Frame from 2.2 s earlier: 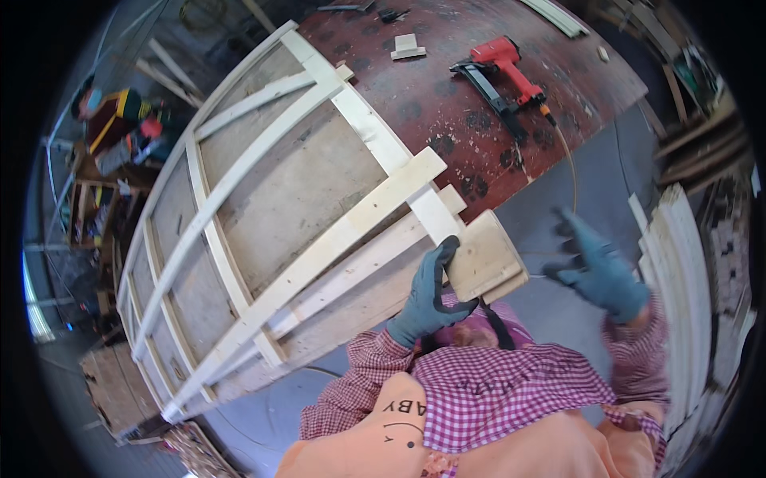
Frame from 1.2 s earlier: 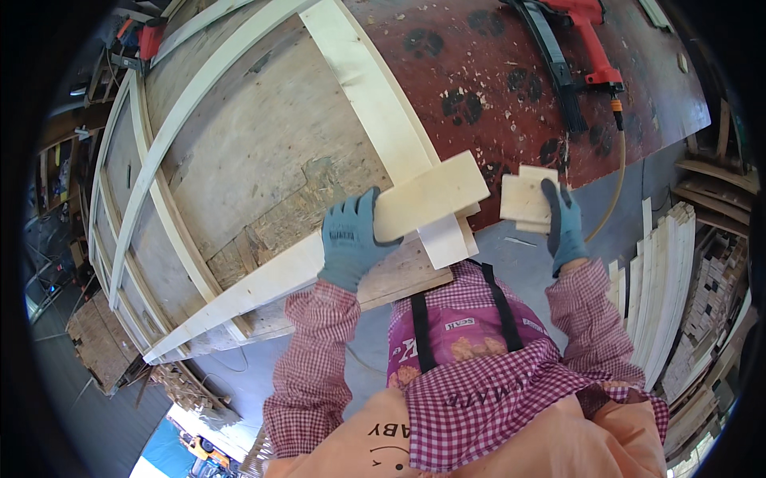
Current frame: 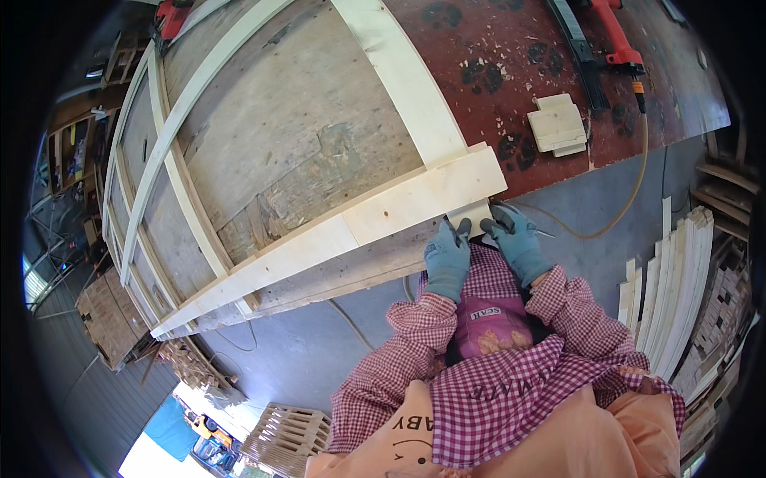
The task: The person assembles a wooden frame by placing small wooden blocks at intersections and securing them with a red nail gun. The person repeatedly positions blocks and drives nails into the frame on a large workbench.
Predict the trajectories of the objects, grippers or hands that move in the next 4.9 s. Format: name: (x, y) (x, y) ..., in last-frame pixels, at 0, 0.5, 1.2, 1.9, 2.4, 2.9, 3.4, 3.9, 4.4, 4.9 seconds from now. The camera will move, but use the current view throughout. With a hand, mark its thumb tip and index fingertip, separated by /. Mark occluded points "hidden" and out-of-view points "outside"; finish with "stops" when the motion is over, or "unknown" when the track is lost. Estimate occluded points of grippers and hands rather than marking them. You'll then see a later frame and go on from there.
T-shaped wooden spacer block: (558, 125) (558, 125) (558, 125) (552, 121) (544, 119) (553, 122) (526, 144) (510, 164) stops
pale wooden cross plank: (395, 66) (391, 58) (384, 45) stops
left hand: (462, 232)/(452, 233) (467, 248)/(451, 236) (406, 215)/(397, 173) (428, 220)/(404, 159) (432, 210)/(416, 166) (428, 213)/(414, 169) (428, 212)/(414, 167) (433, 212)/(419, 167) (443, 210)/(426, 165) (447, 212)/(428, 164)
right hand: (484, 225)/(488, 207) (493, 229)/(492, 211) (484, 168)/(491, 158) (536, 142)/(580, 104) (561, 143)/(555, 112) (533, 146)/(586, 124) (531, 181)/(562, 131) (524, 161)/(532, 148) (513, 146)/(517, 141) (514, 148)/(519, 144)

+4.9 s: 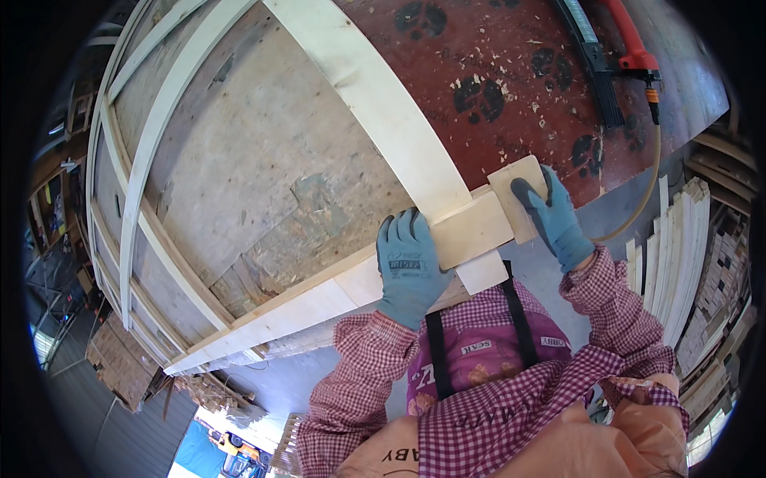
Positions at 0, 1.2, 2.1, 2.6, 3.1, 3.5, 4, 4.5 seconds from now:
right hand: (519, 186)/(522, 173) (503, 189)/(516, 172) (502, 208)/(520, 170) (503, 210)/(520, 172) (504, 208)/(521, 174) (525, 174)/(524, 167) stops

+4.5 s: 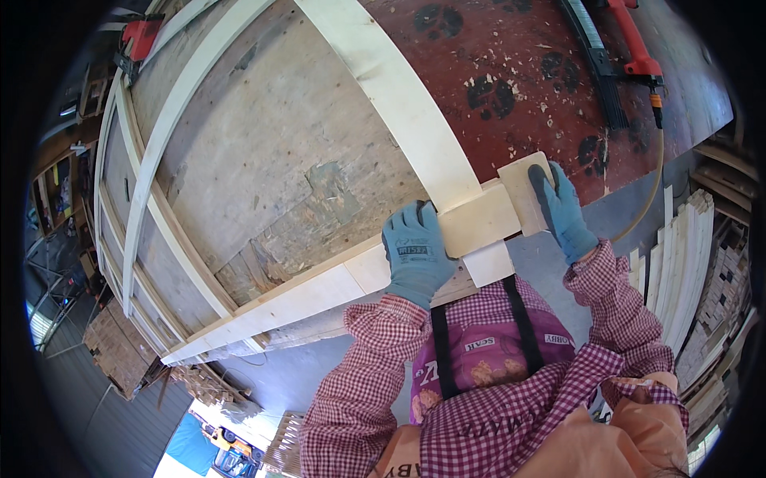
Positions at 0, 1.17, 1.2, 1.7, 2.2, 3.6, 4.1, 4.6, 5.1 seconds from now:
T-shaped wooden spacer block: (525, 194) (551, 161) (552, 161) (562, 156) stops
long wooden plank: (335, 287) (339, 282) (340, 281) (340, 282) (290, 297) (281, 315) stops
red nail gun: (614, 48) (614, 48) (614, 48) (614, 48) (611, 22) (634, 78) stops
right hand: (535, 173)/(534, 166) (572, 149)/(577, 142) (572, 148)/(577, 142) (588, 123)/(608, 95) (618, 37)/(630, 25) (630, 102)/(635, 88) (632, 101)/(636, 90) (628, 99)/(630, 91) (628, 102)/(630, 92)

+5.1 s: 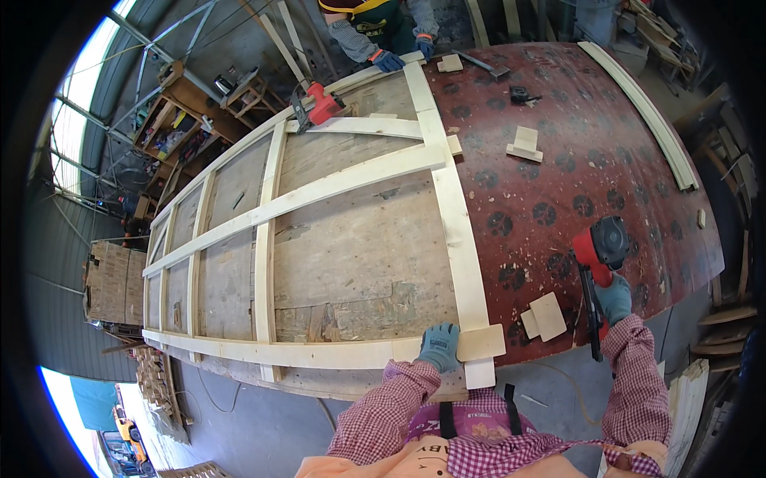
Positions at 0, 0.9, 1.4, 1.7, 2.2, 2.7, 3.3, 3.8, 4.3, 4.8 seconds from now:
long wooden plank: (321, 355) (320, 356) (319, 356) (318, 356) (321, 356) (319, 356) (353, 357) (350, 358) (321, 356) (321, 356)
red nail gun: (600, 265) (596, 266) (598, 265) (599, 264) (602, 265) (601, 263) (598, 261) (589, 254) (596, 260) (598, 261)

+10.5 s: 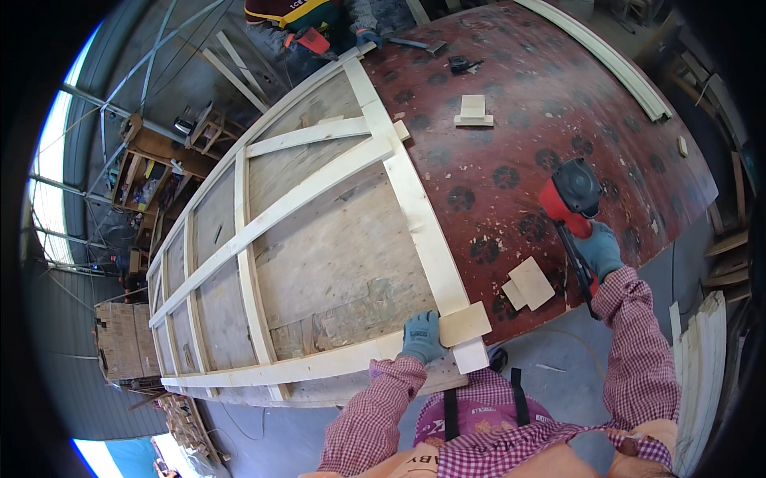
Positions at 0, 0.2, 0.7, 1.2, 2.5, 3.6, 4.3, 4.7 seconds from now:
long wooden plank: (321, 364) (321, 365) (321, 365) hidden (355, 356) (357, 352) (366, 353) (367, 348)
red nail gun: (573, 213) (573, 213) (574, 214) (575, 214) (575, 228) (560, 399) (558, 360) (539, 373)
right hand: (574, 234)/(584, 223) (573, 233)/(587, 224) (573, 235)/(590, 224) (577, 234)/(585, 225) (575, 249)/(575, 243) (544, 438)/(550, 411) (535, 395)/(537, 389) (519, 394)/(522, 387)

